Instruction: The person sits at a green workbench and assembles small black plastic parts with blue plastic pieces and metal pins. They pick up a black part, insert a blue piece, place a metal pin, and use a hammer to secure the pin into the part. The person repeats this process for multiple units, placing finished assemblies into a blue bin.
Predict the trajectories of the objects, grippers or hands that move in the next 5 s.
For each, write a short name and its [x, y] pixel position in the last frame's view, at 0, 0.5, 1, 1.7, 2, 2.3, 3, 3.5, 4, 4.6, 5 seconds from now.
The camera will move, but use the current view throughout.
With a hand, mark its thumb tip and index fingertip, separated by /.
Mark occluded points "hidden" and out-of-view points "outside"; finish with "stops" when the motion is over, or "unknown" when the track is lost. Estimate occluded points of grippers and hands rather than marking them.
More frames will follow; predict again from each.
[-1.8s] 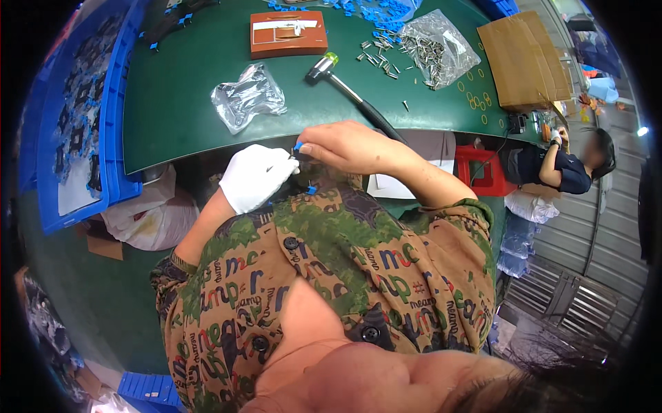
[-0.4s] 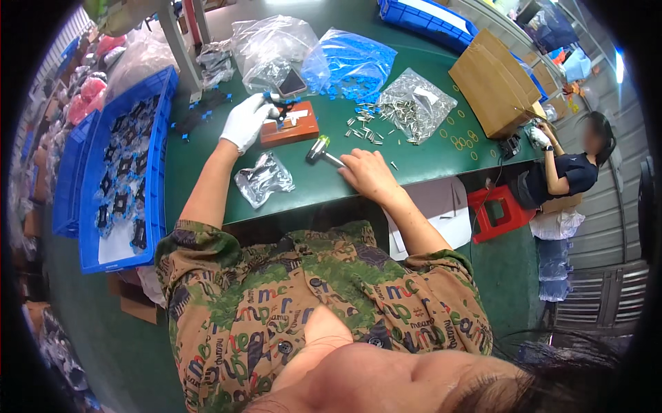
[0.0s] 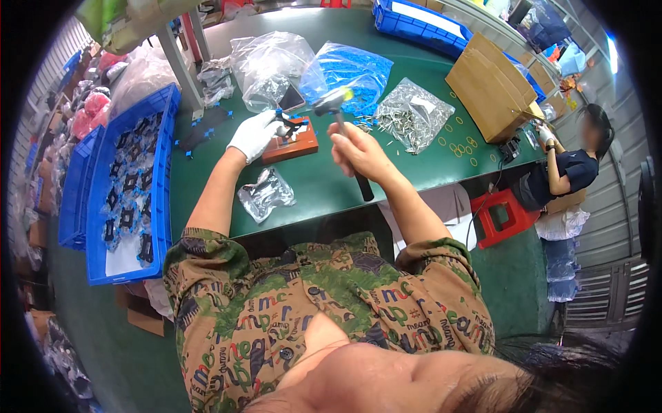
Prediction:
hammer with yellow and black head: [345, 139] [329, 107] [360, 141] [340, 122] [324, 115] [343, 79] [358, 171] [346, 175] stops
black X-shaped bracket with blue tips: [289, 126] [289, 127] [272, 135] [289, 126] [290, 124] [289, 125] [226, 146] [223, 147] stops
left hand: [277, 124]/[278, 117] [279, 126]/[281, 122] [266, 135]/[257, 131] [277, 128]/[272, 124] [279, 127]/[274, 124] [280, 128]/[276, 126] [228, 143]/[223, 140] [221, 152]/[221, 145] [229, 202]/[228, 193] [239, 214]/[244, 206] [253, 204]/[270, 196]
right hand: [333, 141]/[330, 136] [325, 110]/[324, 97] [354, 140]/[354, 126] [335, 124]/[335, 110] [318, 115]/[318, 104] [330, 83]/[328, 66] [352, 168]/[349, 160] [333, 175]/[335, 168] [276, 202]/[274, 195] [278, 185]/[275, 181] [281, 205]/[272, 200]

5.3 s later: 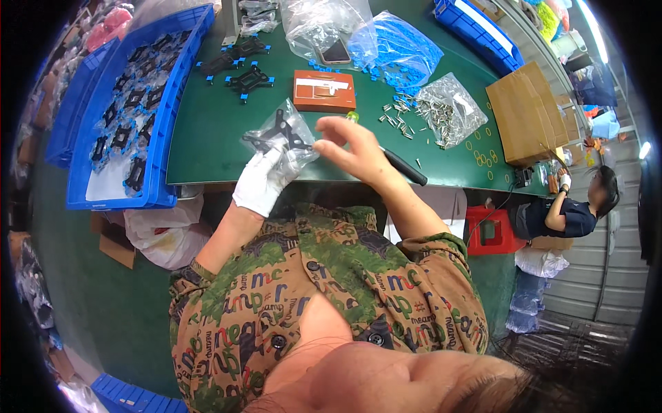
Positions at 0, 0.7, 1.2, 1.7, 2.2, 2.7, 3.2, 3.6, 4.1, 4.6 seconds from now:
black X-shaped bracket: [283, 138] [270, 145] [283, 163] [333, 178] [326, 171] [330, 172] [330, 173] [321, 191] [318, 211] [317, 214]
small clear plastic bag: [281, 139] [298, 144] [286, 142] stops
metal pin: hidden hidden hidden hidden hidden hidden hidden [320, 170] [316, 194] [315, 197]
left hand: [275, 148]/[284, 137] [253, 140]/[264, 127] [266, 153]/[282, 140] [326, 166]/[336, 157] [315, 157]/[326, 149] [324, 155]/[333, 153] [327, 158]/[327, 159] [316, 181]/[320, 183] [315, 202]/[318, 207] [315, 204]/[319, 213]
right hand: [313, 147]/[319, 130] [385, 73]/[385, 67] [336, 36]/[334, 31] [398, 120]/[396, 115] [376, 121]/[374, 117] [363, 132]/[358, 133] [335, 151]/[333, 146] [332, 172]/[322, 159] [327, 194]/[317, 185] [322, 198]/[316, 188]

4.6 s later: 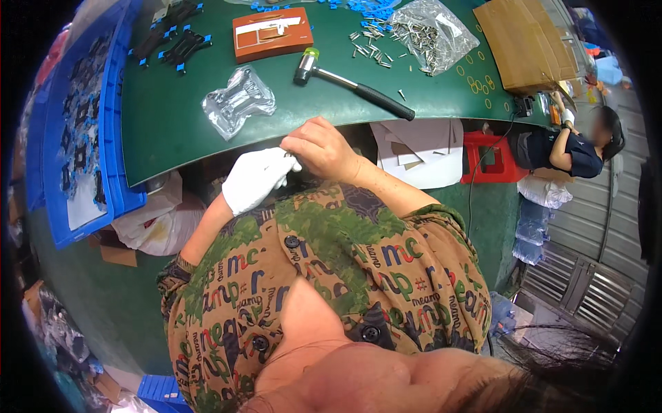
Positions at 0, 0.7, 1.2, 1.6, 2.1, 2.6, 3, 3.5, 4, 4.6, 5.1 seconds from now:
black X-shaped bracket: [294, 170] [293, 170] [291, 170] [291, 171] [296, 169] [298, 173] [299, 176] [300, 180] [300, 180] [301, 185] [269, 173]
left hand: [288, 162]/[295, 170] [290, 158]/[293, 170] [289, 159]/[291, 169] [289, 157]/[294, 168] [290, 156]/[293, 168] [295, 158]/[294, 169] [298, 162]/[295, 170] [302, 167]/[294, 174] [304, 167]/[294, 174] [305, 173]/[294, 178] [271, 153]/[281, 154]
right hand: [295, 153]/[285, 144] [375, 22]/[374, 21] [355, 23]/[370, 23] [364, 23]/[371, 24] [298, 143]/[297, 140] [308, 151]/[309, 148] [305, 152]/[307, 150] [308, 158]/[314, 155] [310, 156]/[318, 152] [308, 171]/[320, 165] [350, 101]/[351, 92]

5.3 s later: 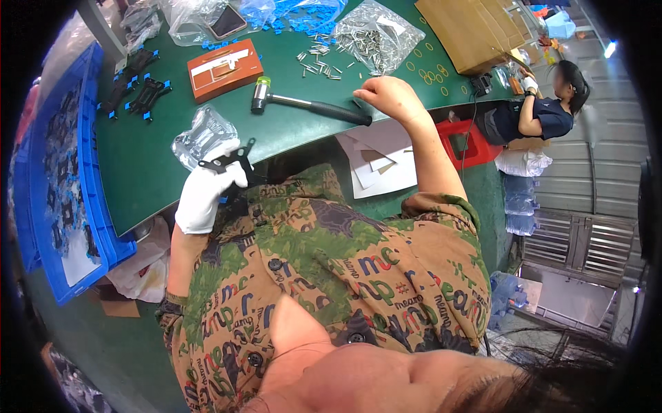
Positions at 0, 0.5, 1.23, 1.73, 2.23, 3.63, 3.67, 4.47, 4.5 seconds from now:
black X-shaped bracket: [232, 165] [252, 164] [257, 172] [263, 173] [265, 169] [266, 191] stops
left hand: [230, 169]/[238, 143] [243, 164]/[256, 151] [254, 168]/[265, 157] [256, 171]/[268, 163] [257, 162]/[266, 158] [256, 182]/[266, 183] stops
right hand: [355, 92]/[363, 90] [356, 95]/[365, 96] [327, 75]/[327, 69] [317, 68]/[320, 64] [279, 128]/[276, 129] [263, 170]/[247, 166] [265, 172]/[248, 168] [263, 176]/[252, 169] [263, 176]/[253, 169]

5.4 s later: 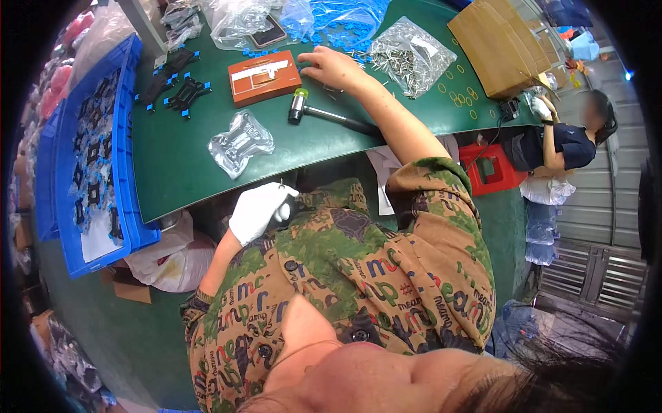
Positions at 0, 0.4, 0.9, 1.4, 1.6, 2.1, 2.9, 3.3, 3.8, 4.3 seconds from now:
black X-shaped bracket: [291, 204] [293, 202] [295, 199] [299, 201] [298, 201] [298, 203] [302, 213] [306, 213] [250, 175] [276, 180]
small blue plastic piece: hidden hidden hidden hidden [291, 170] [288, 181] [294, 190] [297, 194] [270, 190] [292, 205]
left hand: [284, 191]/[295, 195] [287, 190]/[297, 197] [288, 189]/[297, 192] [292, 189]/[300, 198] [291, 189]/[300, 197] [291, 191]/[299, 198] [301, 199]/[298, 216] [299, 196]/[307, 208] [242, 188]/[248, 150] [267, 173]/[278, 158]
right hand: [304, 71]/[300, 61] [323, 86]/[318, 81] [311, 256]/[304, 255] [297, 174]/[294, 172] [295, 172]/[288, 170] [292, 179]/[287, 178] [300, 196]/[292, 194] [301, 197]/[290, 188] [344, 93]/[339, 85] [339, 101]/[332, 97]

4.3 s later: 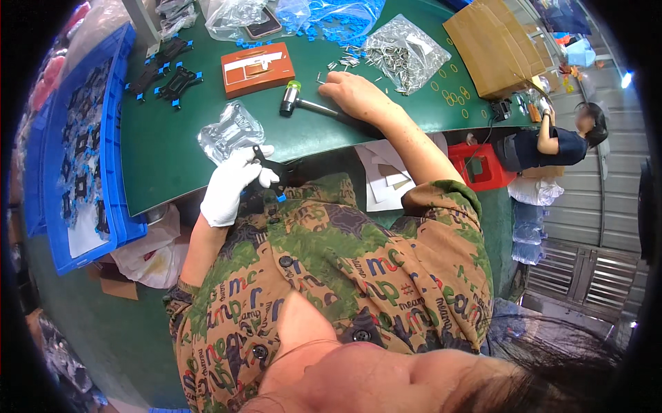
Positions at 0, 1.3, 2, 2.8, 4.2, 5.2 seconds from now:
black X-shaped bracket: [266, 173] [278, 192] [280, 196] [276, 198] [277, 201] [283, 203]
small blue plastic piece: [281, 198] [271, 218] [272, 219] [270, 222] stops
left hand: [257, 165]/[268, 151] [272, 179]/[281, 184] [274, 182]/[277, 190] [274, 183]/[279, 192] [275, 185]/[279, 194] [283, 187]/[284, 195]
right hand: [332, 95]/[325, 91] [284, 167]/[266, 162] [284, 174]/[270, 166] [331, 33]/[334, 32] [339, 27]/[337, 24] [292, 164]/[292, 159]

